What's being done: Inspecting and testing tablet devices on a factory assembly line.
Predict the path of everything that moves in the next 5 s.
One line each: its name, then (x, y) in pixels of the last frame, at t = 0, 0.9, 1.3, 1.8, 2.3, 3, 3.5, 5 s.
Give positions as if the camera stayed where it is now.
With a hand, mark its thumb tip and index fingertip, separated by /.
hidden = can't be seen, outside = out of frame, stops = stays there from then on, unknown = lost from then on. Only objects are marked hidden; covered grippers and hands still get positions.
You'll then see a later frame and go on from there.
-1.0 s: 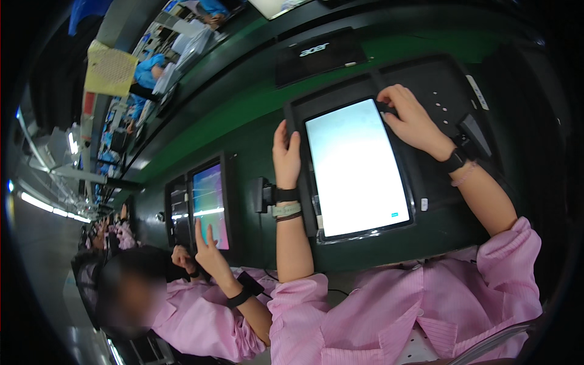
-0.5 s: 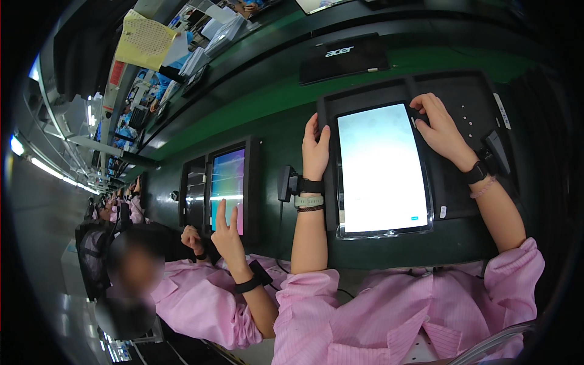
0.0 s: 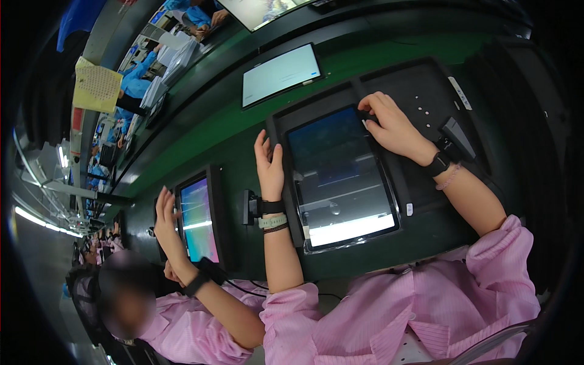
left hand: (279, 145)/(265, 130) (278, 145)/(269, 130) (276, 145)/(268, 130) (275, 146)/(266, 130) (277, 144)/(276, 130) (288, 152)/(275, 132) (282, 155)/(268, 136) (282, 164)/(248, 131)
right hand: (371, 121)/(364, 109) (371, 120)/(364, 109) (370, 120)/(363, 109) (368, 121)/(361, 110) (370, 121)/(362, 110) (381, 116)/(375, 114) (383, 112)/(377, 111) (378, 130)/(370, 106)

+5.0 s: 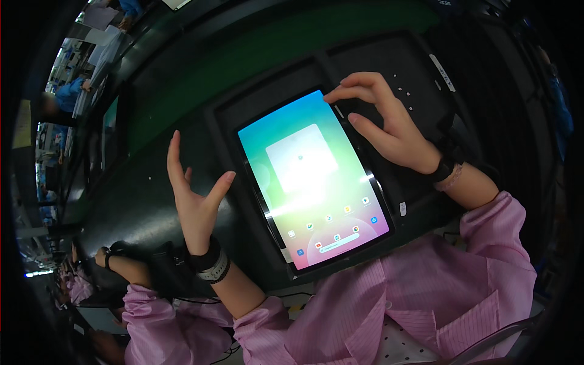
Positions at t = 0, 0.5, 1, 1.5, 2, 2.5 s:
left hand: (230, 172)/(180, 135) (222, 154)/(211, 135) (221, 153)/(216, 136) (226, 154)/(222, 135) (232, 156)/(234, 137) (232, 154)/(233, 136)
right hand: (356, 119)/(345, 88) (349, 114)/(344, 81) (351, 117)/(343, 83) (349, 125)/(336, 103) (346, 135)/(341, 128) (349, 135)/(344, 126)

